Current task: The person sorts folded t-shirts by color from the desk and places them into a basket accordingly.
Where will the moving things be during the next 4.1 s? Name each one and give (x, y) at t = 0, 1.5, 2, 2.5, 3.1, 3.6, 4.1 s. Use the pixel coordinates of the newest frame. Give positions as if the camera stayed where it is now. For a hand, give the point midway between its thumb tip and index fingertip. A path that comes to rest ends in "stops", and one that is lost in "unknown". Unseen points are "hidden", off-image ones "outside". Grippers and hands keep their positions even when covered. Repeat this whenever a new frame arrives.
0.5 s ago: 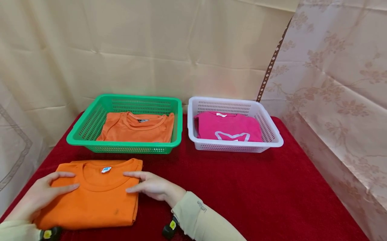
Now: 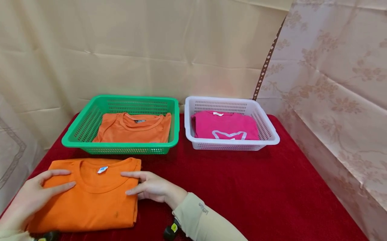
folded bright orange t-shirt: (90, 195) (104, 153) (117, 134) (125, 112) (132, 109) (136, 120) (136, 127)
left hand: (73, 177) (83, 139) (95, 123) (101, 100) (109, 99) (116, 108) (113, 116)
right hand: (124, 182) (138, 146) (148, 126) (157, 108) (160, 107) (163, 113) (158, 119)

